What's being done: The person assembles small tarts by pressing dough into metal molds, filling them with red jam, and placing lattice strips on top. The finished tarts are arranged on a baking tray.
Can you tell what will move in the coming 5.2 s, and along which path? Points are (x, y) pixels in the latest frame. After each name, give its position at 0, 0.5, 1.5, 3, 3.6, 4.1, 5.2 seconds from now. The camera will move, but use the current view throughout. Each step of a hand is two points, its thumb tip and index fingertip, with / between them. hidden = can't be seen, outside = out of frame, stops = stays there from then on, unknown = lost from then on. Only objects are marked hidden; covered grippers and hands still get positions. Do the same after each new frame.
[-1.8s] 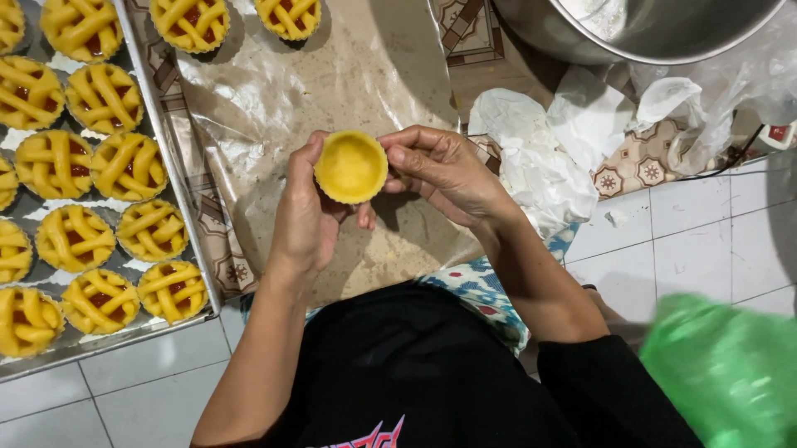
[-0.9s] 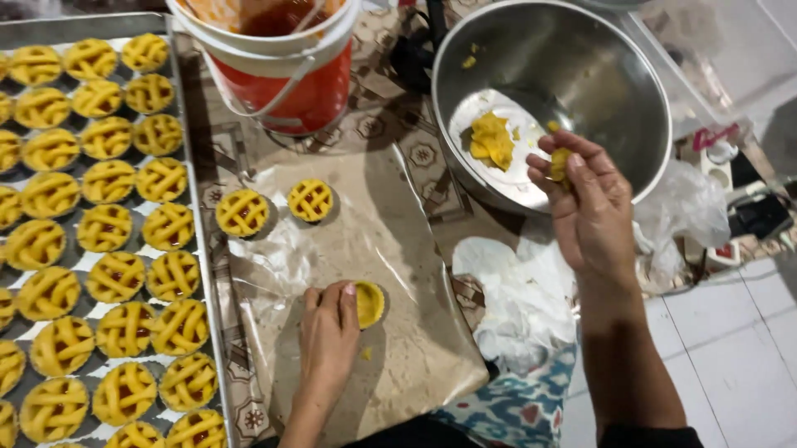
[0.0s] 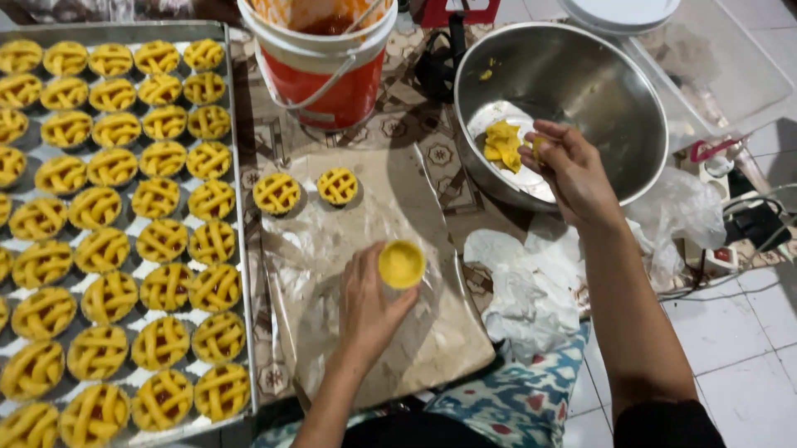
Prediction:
dough-lined fluted tart mold: (401, 264) (394, 258) (313, 157) (256, 97) (260, 93) (268, 96) (275, 77)
white plastic spoon with patterned handle: (361, 20) (354, 21) (342, 22) (352, 43) (343, 40) (343, 47) outside
small piece of yellow dough: (539, 148) (538, 155) (492, 143) stops
left hand: (413, 289)/(386, 246) (425, 273)/(382, 240) (306, 150)/(308, 149) (248, 80)/(255, 92) (243, 72)/(260, 89) (227, 72)/(260, 93) (233, 66)/(261, 79)
right hand: (544, 144)/(541, 122) (538, 137)/(534, 126) (366, 28)/(379, 11) (361, 36)/(390, 37) (354, 29)/(384, 32) (362, 36)/(381, 39) outside

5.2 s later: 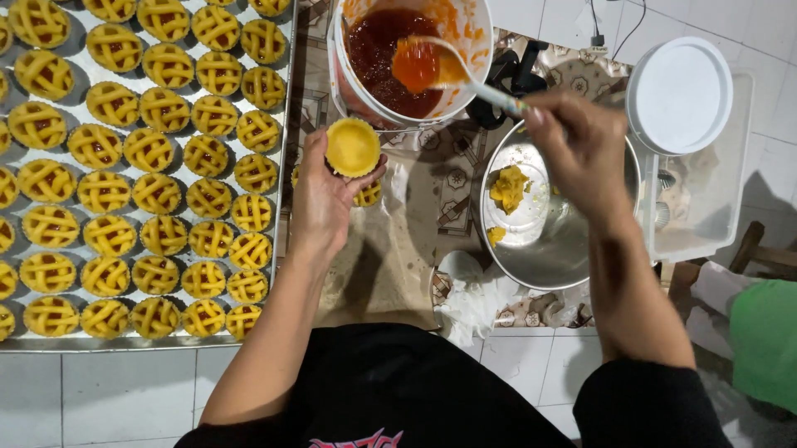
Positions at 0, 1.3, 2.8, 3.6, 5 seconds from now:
dough-lined fluted tart mold: (352, 148) (365, 138) (372, 154) (370, 154) (364, 150)
white plastic spoon with patterned handle: (471, 85) (415, 153) (430, 166) (433, 170) (418, 171)
left hand: (323, 139)/(339, 134) (328, 132)/(352, 125) (356, 152)/(357, 125) (341, 145)/(353, 129) (329, 147)/(346, 135)
right hand: (529, 113)/(517, 116) (470, 198)/(468, 184) (479, 203)/(474, 188) (487, 209)/(485, 197) (466, 213)/(472, 206)

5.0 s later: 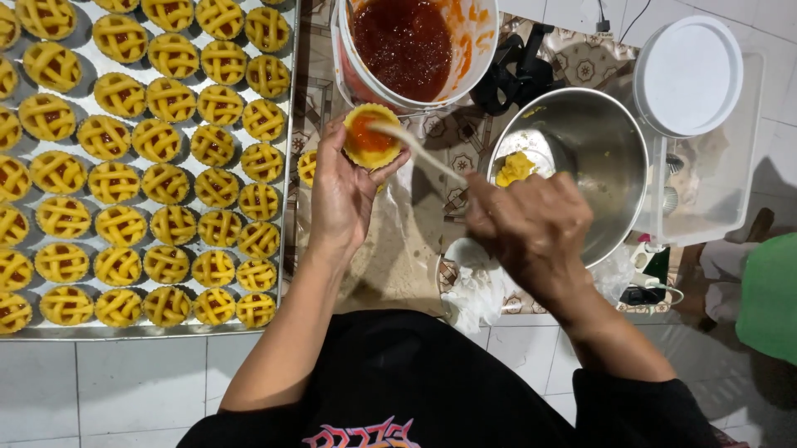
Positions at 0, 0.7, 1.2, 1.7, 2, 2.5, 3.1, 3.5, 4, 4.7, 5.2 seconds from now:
dough-lined fluted tart mold: (371, 136) (346, 142) (348, 134) (348, 133) (347, 133) (351, 126) (369, 137) (388, 192) (417, 215) stops
white plastic spoon with patterned handle: (426, 154) (423, 62) (414, 69) (410, 71) (407, 73) (461, 64) (432, 153) (454, 183) (500, 214) (491, 242) (501, 248)
left hand: (336, 132)/(353, 121) (320, 136)/(332, 128) (321, 125)/(331, 120) (322, 125)/(331, 120) (320, 124)/(332, 120) (324, 119)/(338, 110) (323, 123)/(347, 110) (371, 180)/(384, 174) (412, 203)/(413, 204) (382, 55)/(389, 60) unknown
right hand: (475, 196)/(481, 189) (448, 56)/(453, 77) (437, 58)/(446, 80) (435, 58)/(443, 78) (427, 67)/(430, 76) (508, 68)/(497, 76) (487, 181)/(479, 164) (498, 201)/(493, 204) (525, 240)/(517, 242) (517, 268)/(508, 268) (522, 273)/(515, 269)

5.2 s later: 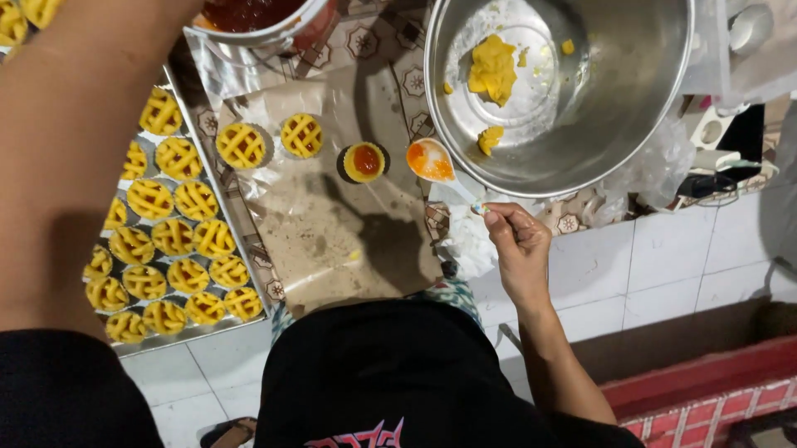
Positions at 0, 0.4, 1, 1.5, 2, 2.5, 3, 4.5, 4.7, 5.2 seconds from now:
white plastic spoon with patterned handle: (456, 185) (436, 192) (412, 191) (404, 195) (408, 195) (409, 193) (400, 190) (408, 113) stops
small metal spoon: hidden hidden (367, 194) (360, 193) (349, 195) (350, 195) (342, 193) hidden hidden hidden
right hand: (488, 212)/(479, 208) (467, 212)/(458, 209) (440, 211)/(433, 205) (430, 217)/(422, 215) (433, 218)/(427, 215) (436, 218)/(430, 213) (426, 212)/(421, 207) (446, 158)/(443, 156) (444, 153)/(441, 148) (440, 150)/(435, 140)

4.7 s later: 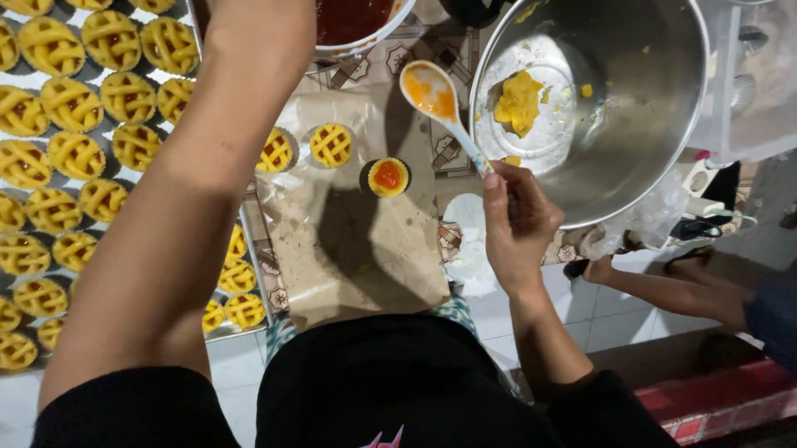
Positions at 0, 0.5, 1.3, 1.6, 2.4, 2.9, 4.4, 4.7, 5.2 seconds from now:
white plastic spoon with patterned handle: (458, 131) (457, 131) (466, 127) (465, 137) (420, 200) (452, 123) hidden hidden hidden
left hand: (256, 25)/(281, 40) outside (289, 59)/(305, 29) (310, 201)/(303, 175) (361, 217)/(355, 206) (360, 231)/(358, 225) (349, 281)/(354, 271) (379, 301)/(385, 290) (397, 320)/(409, 315)
right hand: (493, 178)/(487, 172) (490, 174)/(483, 164) (500, 167)/(491, 158) (498, 179)/(485, 172) (443, 221)/(444, 220) (490, 172)/(477, 162) (525, 186)/(531, 163) (505, 173)/(501, 161) (524, 158)/(510, 154)

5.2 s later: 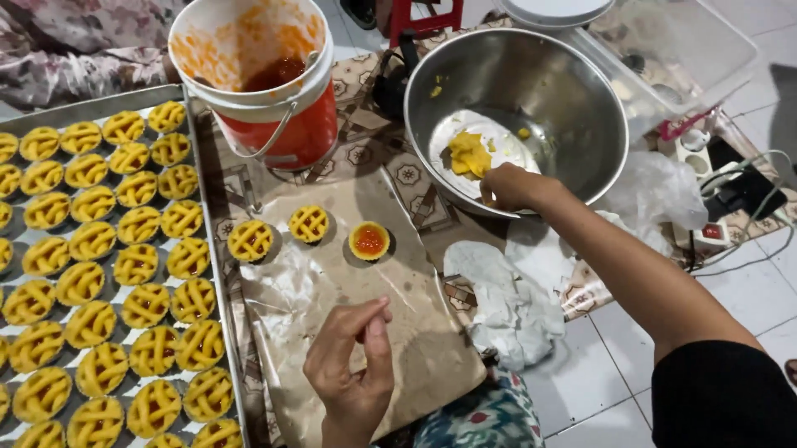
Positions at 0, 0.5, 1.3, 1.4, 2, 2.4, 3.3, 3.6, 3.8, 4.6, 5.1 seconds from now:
dough-lined fluted tart mold: (369, 240) (369, 240) (367, 238) (368, 237) (354, 307) stops
small piece of yellow dough: (490, 185) (494, 167) (354, 420) (351, 420) (348, 423) (351, 422) (359, 420) (366, 407) (370, 399) (375, 412) hidden
left hand: (378, 320)/(387, 303) (355, 375)/(353, 345) (333, 394)/(345, 374) (330, 396)/(340, 375) (349, 410)/(328, 361) outside (285, 424)/(337, 341) (276, 414)/(310, 349) (293, 417)/(337, 347) (293, 398)/(358, 343) (288, 402)/(341, 339)
right hand: (503, 201)/(490, 206) (495, 182)/(497, 170) (360, 280)/(365, 212) (358, 277)/(361, 211) (342, 342)/(343, 279) (305, 393)/(304, 349) outside/(351, 420) outside/(320, 416) (367, 400)/(368, 312) (378, 355)/(362, 279) outside

